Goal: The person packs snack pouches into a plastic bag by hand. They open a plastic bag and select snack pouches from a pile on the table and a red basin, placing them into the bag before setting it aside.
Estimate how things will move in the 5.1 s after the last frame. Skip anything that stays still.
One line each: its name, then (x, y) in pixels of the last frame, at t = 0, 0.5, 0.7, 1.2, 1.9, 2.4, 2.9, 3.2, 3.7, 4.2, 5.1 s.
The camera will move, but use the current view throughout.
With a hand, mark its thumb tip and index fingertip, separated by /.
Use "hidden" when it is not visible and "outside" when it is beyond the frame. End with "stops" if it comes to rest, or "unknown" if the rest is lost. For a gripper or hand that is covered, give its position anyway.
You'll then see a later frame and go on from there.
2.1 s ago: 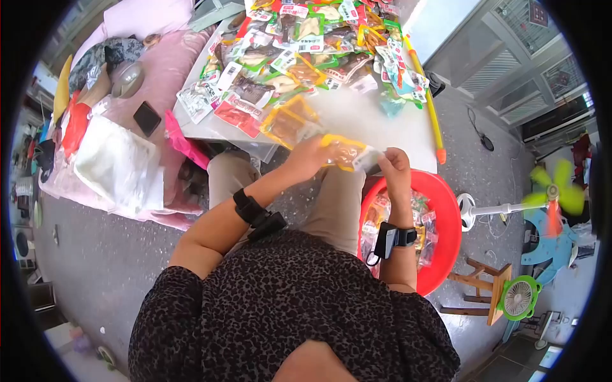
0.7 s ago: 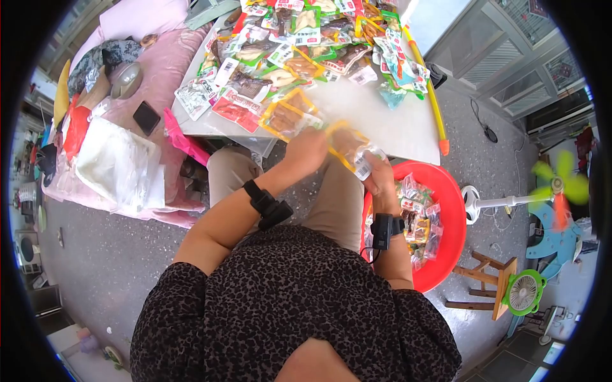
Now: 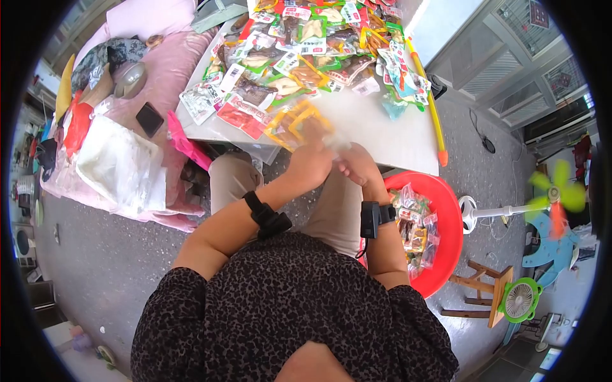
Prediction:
clear plastic bag holding a yellow pouch: (300, 128) (300, 127) (299, 128) (297, 122) (303, 146) (293, 160) (288, 193) (357, 190) (401, 229) (385, 256) (397, 223)
yellow snack pouch: (315, 128) (305, 123) (305, 123) (301, 120) (305, 156) (296, 168) (290, 199) (350, 190) (399, 230) (383, 257) (397, 223)
left hand: (330, 159)/(327, 158) (331, 166)/(330, 162) (325, 173)/(328, 161) (308, 137)/(310, 131) (280, 123)/(284, 121) (271, 140)/(276, 139) (278, 180)/(283, 177) (261, 190)/(264, 189) (246, 182)/(251, 183) stops
right hand: (339, 151)/(335, 149) (331, 138)/(325, 134) (339, 148)/(336, 143) (358, 140)/(370, 124) (349, 126)/(347, 127) (341, 145)/(340, 144) (311, 188)/(311, 181) (388, 192)/(388, 190) (414, 233)/(417, 235) (390, 263)/(391, 264) (388, 241)/(388, 240)

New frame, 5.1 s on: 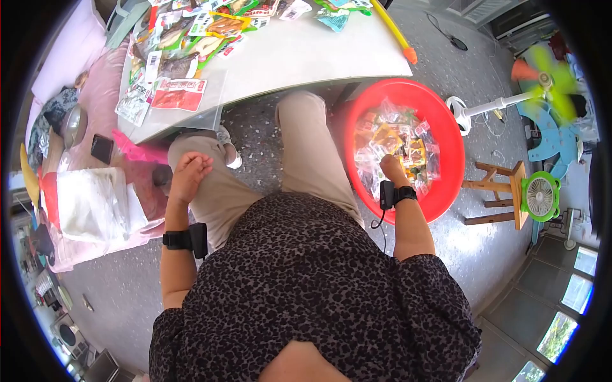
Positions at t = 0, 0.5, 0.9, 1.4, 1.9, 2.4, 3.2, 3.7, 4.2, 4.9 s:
clear plastic zip bag: hidden hidden (83, 214) (83, 214) (84, 211) (81, 211) (179, 168) (171, 164) (174, 160) (165, 161)
left hand: (197, 158)/(200, 155) (183, 164)/(186, 163) (95, 198)/(94, 196) (95, 214)/(97, 215) (97, 212)/(98, 215) (98, 197)/(103, 198) (204, 157)/(203, 161) (224, 166)/(217, 166) (207, 163)/(204, 154) (182, 161)/(179, 157)
right hand: (383, 162)/(383, 161) (315, 113)/(315, 108) (290, 125)/(287, 118) (291, 124)/(288, 118) (291, 124)/(287, 118) (279, 120)/(279, 114) (214, 158)/(215, 160) (216, 154)/(216, 158) (220, 151)/(222, 154) (212, 146)/(213, 146)

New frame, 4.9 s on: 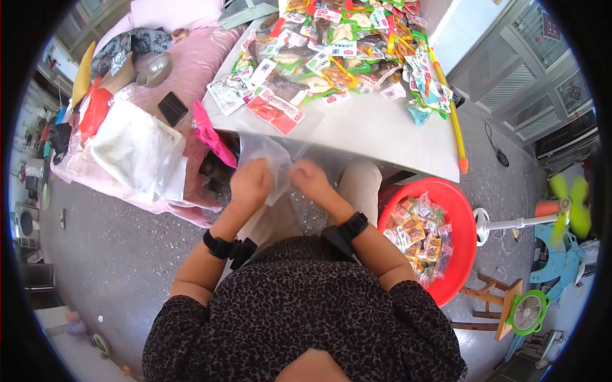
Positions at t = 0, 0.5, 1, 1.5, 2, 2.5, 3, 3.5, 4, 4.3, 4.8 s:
clear plastic zip bag: (265, 164) (244, 107) (265, 97) (277, 97) (273, 116) (271, 113) (273, 116) (273, 120) (274, 124) stops
green snack pouch: (315, 86) (315, 86) (315, 86) (338, 107) (390, 119) stops
yellow snack pouch with white label: (333, 72) (333, 72) (333, 72) (333, 72) (333, 72) (333, 72) (356, 109) (341, 142) (338, 157) (339, 160) (331, 157)
left hand: (265, 170)/(264, 166) (269, 127)/(268, 122) (280, 127)/(278, 125) (280, 127)/(278, 125) (305, 134)/(302, 134) (304, 136)/(302, 136) (306, 135)/(303, 134) (309, 134)/(306, 132) (310, 135)/(308, 132) (312, 138)/(311, 138) (306, 132)/(306, 133)
right hand: (293, 173)/(293, 173) (340, 128)/(338, 127) (325, 94)/(323, 95) (339, 111)/(337, 110) (376, 130)/(380, 124) (340, 95)/(339, 92) (369, 117)/(371, 115) (353, 131)/(355, 118) (342, 144)/(340, 132) (343, 143)/(340, 135) (348, 163)/(341, 156)

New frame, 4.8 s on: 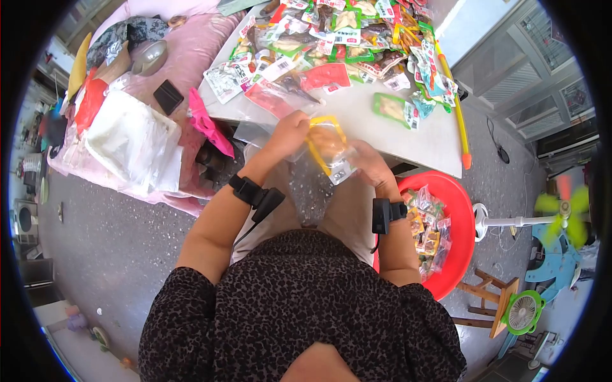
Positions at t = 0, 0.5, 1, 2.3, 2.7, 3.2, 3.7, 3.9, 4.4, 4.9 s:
clear plastic zip bag: (274, 115) (272, 104) (293, 107) (293, 97) (284, 96) (284, 98) (296, 96) (298, 94) (325, 96) (331, 99)
yellow snack pouch with white label: (332, 149) (334, 155) (330, 134) (294, 96) (283, 92) (278, 93) (293, 93) (297, 91) (322, 91) (327, 92)
left hand: (306, 121)/(306, 122) (309, 130)/(306, 129) (329, 125)/(325, 126) (320, 119)/(319, 115) (322, 116)/(323, 109) (323, 121)/(323, 117) (340, 130)/(338, 127) (338, 130)/(338, 123) (329, 129)/(333, 114) (327, 133)/(329, 117)
right hand: (350, 155)/(342, 147) (351, 147)/(345, 137) (344, 131)/(341, 122) (319, 120)/(322, 118) (322, 110)/(317, 108) (330, 102)/(323, 100) (343, 105)/(339, 106) (344, 105)/(342, 103) (368, 103)/(363, 102) (374, 106)/(371, 106)

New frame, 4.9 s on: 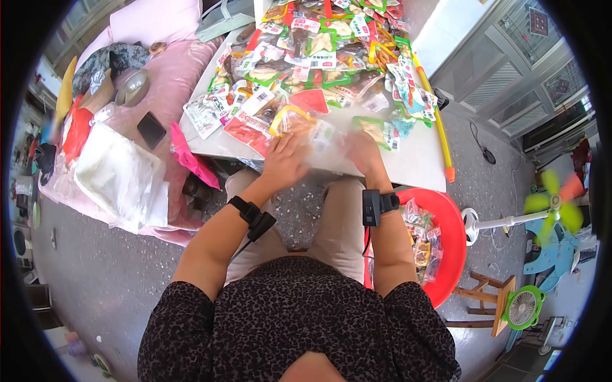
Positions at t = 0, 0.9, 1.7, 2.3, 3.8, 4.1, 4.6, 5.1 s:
clear plastic zip bag: (308, 131) (374, 152) (420, 159) stops
yellow snack pouch with white label: (302, 128) (369, 153) (417, 157) stops
left hand: (306, 165)/(307, 149) (239, 186)/(237, 173) (127, 191)/(121, 189) (124, 189)/(122, 187) (116, 186)/(116, 190) (111, 179)/(110, 181) (117, 179)/(115, 178) (101, 174)/(105, 172)
right hand: (352, 133)/(349, 133) (413, 147)/(411, 148) (440, 164)/(453, 159) (406, 169)/(415, 162) (289, 139)/(295, 128) (288, 141)/(292, 129) (291, 147)/(294, 138) (291, 149)/(294, 137)

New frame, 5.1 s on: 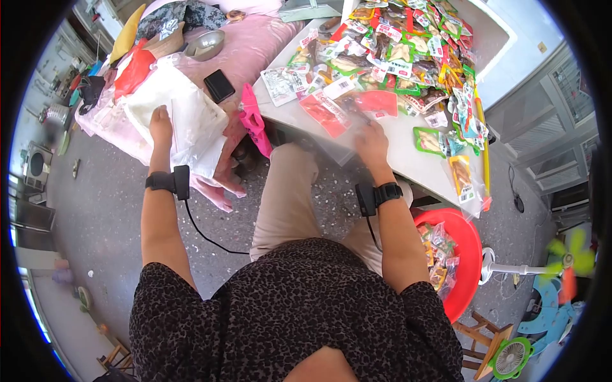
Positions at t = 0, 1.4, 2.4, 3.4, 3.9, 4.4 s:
clear plastic zip bag: (185, 122) (313, 148) (304, 149) (331, 103) (338, 112) (347, 116)
dark snack pouch with red-white label: (350, 104) (355, 107) (355, 107) (376, 106) (400, 135) (386, 146)
left hand: (162, 108)/(166, 108) (346, 165)/(344, 165) (325, 163)/(324, 161) (338, 127)/(337, 124) (352, 129)/(352, 124) (373, 142)/(375, 136)
right hand: (359, 137)/(363, 128) (354, 156)/(349, 157) (337, 155)/(332, 157) (387, 129)/(386, 125) (417, 157)/(417, 151) (404, 156)/(403, 152)

